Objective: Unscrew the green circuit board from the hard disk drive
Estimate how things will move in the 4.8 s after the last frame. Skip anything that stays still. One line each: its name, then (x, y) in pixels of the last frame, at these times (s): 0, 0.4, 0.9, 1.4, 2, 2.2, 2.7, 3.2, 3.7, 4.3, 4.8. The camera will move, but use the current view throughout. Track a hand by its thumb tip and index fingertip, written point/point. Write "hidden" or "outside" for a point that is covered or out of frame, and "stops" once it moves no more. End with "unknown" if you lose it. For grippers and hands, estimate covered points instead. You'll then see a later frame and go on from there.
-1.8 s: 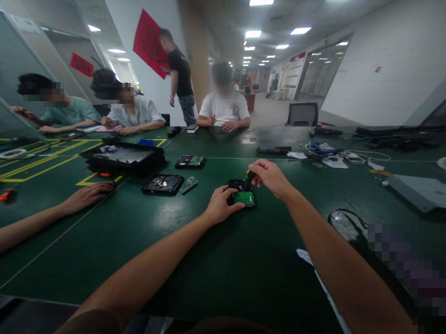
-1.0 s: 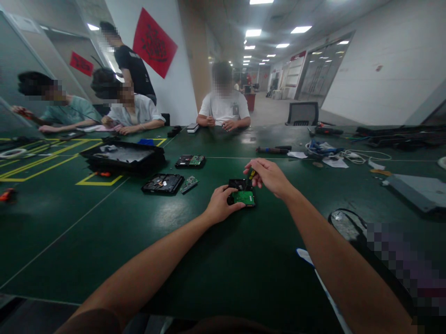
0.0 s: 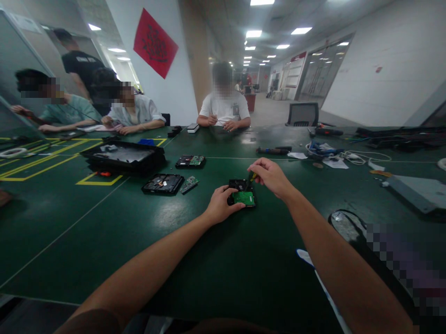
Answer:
right hand: (250, 165)/(252, 169) (250, 162)/(244, 166) (251, 161)/(246, 166) (250, 164)/(248, 169) (249, 164)/(249, 169) (250, 163)/(245, 167) stops

